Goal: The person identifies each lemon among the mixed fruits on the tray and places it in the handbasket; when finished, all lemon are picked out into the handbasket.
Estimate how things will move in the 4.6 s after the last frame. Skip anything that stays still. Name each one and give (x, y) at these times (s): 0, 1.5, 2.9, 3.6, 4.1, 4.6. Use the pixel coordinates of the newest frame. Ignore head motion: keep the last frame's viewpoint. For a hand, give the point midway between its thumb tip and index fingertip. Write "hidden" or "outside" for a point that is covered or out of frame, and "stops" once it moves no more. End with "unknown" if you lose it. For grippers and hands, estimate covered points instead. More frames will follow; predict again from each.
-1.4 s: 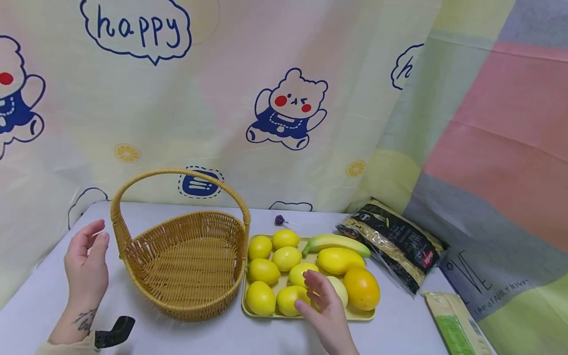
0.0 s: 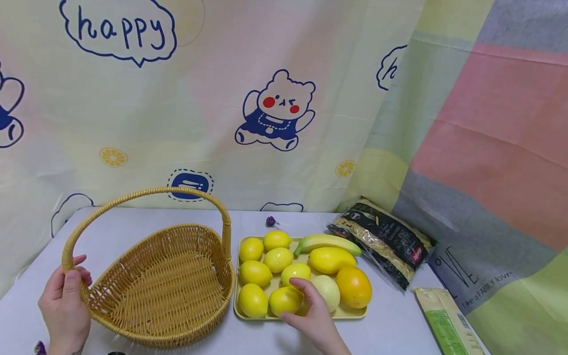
yellow lemon: (285, 302) (279, 298) (168, 308) (183, 322) stops
right hand: (290, 284) (281, 282) (180, 294) (176, 284) (218, 258) (266, 268)

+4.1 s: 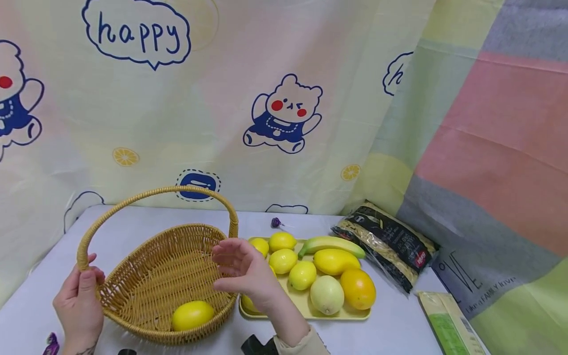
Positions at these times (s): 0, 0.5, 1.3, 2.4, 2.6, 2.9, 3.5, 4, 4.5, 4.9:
yellow lemon: (249, 303) (249, 303) (249, 303) (261, 293) (265, 286) (264, 278) (227, 260) (167, 268) (154, 311) (150, 314)
right hand: (227, 255) (272, 267) (274, 280) (265, 278) (269, 272) (269, 263) (236, 247) (183, 255) (167, 287) (171, 275)

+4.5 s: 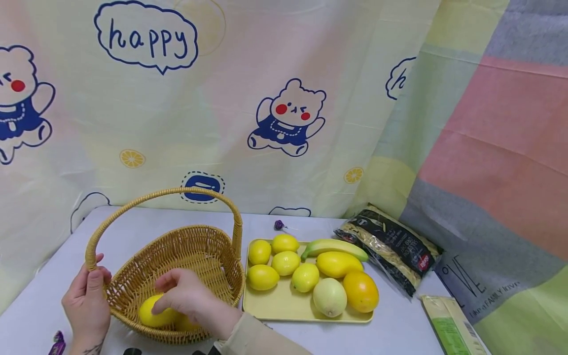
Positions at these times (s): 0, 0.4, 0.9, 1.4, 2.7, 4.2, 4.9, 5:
yellow lemon: (263, 277) (263, 277) (263, 277) (263, 277) (263, 277) (263, 268) (244, 261) (236, 261)
right hand: (171, 287) (176, 275) (224, 254) (274, 255) (274, 262) (267, 258) (250, 249) (242, 250)

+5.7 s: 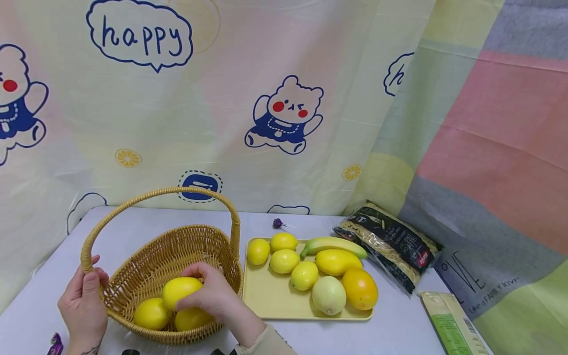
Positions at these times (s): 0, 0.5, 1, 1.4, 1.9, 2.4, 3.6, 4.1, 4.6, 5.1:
yellow lemon: (304, 275) (304, 275) (304, 275) (304, 275) (304, 275) (304, 275) (297, 274) (298, 265) (286, 256) (237, 270)
right hand: (194, 281) (194, 276) (224, 253) (264, 241) (301, 240) (303, 245) (299, 261) (301, 253) (291, 245) (245, 260)

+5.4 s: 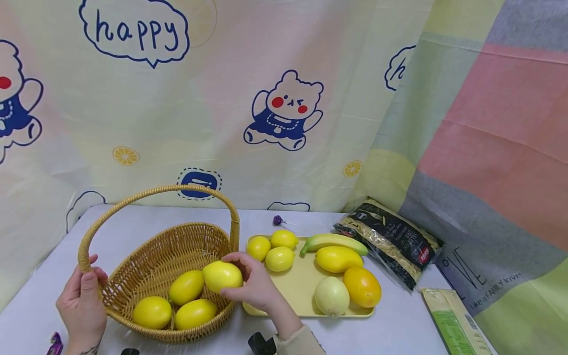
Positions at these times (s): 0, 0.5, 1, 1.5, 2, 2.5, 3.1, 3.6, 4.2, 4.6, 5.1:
yellow lemon: (223, 277) (212, 291) stops
yellow lemon: (280, 259) (280, 259) (280, 259) (280, 259) (280, 259) (277, 261) (280, 252) (268, 242) (203, 281) (189, 286) (193, 272)
right hand: (233, 265) (249, 252) (285, 234) (286, 237) (284, 241) (282, 248) (283, 238) (274, 231) (213, 267) (205, 268) (216, 257)

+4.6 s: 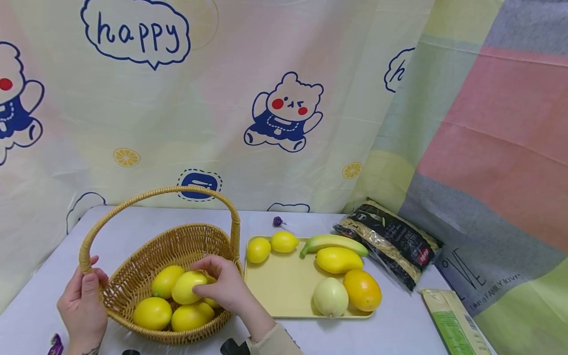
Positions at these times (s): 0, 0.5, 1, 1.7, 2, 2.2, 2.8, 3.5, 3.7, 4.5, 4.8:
yellow lemon: (190, 287) (193, 272) stops
yellow lemon: (258, 249) (258, 249) (258, 249) (258, 249) (258, 249) (258, 249) (258, 247) (263, 235) (265, 231) (250, 256) (216, 275)
right hand: (205, 269) (217, 258) (256, 245) (272, 238) (270, 240) (267, 239) (262, 237) (268, 226) (270, 223) (256, 247) (226, 262)

